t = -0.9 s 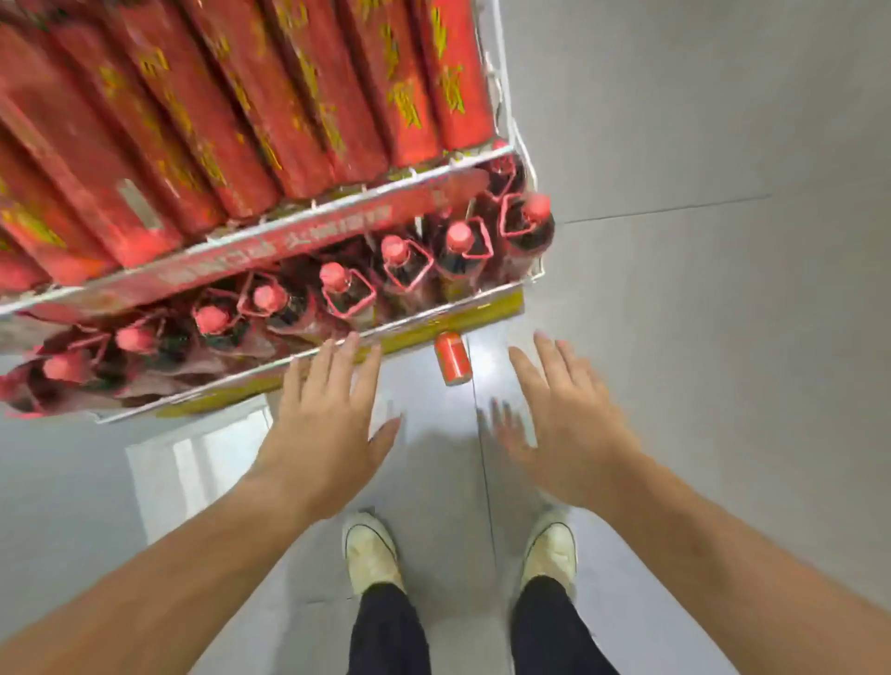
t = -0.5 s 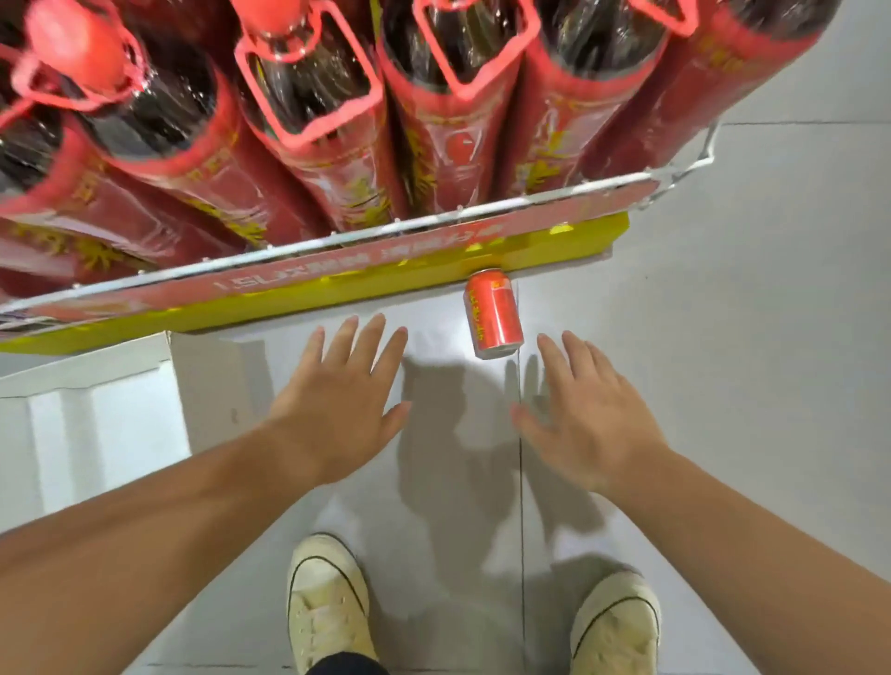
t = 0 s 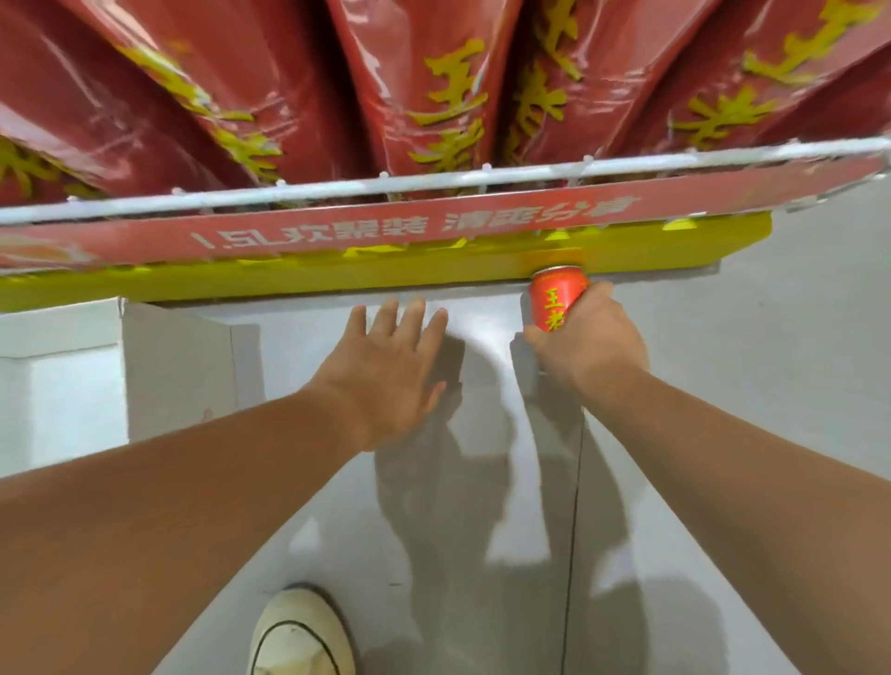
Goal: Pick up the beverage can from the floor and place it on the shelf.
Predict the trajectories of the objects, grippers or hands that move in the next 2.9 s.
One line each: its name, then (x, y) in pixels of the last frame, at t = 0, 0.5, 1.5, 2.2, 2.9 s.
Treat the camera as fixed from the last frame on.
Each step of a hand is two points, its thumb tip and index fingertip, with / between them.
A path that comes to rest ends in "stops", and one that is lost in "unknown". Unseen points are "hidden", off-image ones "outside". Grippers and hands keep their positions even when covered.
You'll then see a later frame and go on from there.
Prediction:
red beverage can: (561, 302) (797, 201) hidden hidden hidden
left hand: (445, 376)/(441, 302) (457, 349)/(414, 230) unknown
right hand: (528, 327)/(581, 303) (692, 271)/(777, 227) unknown

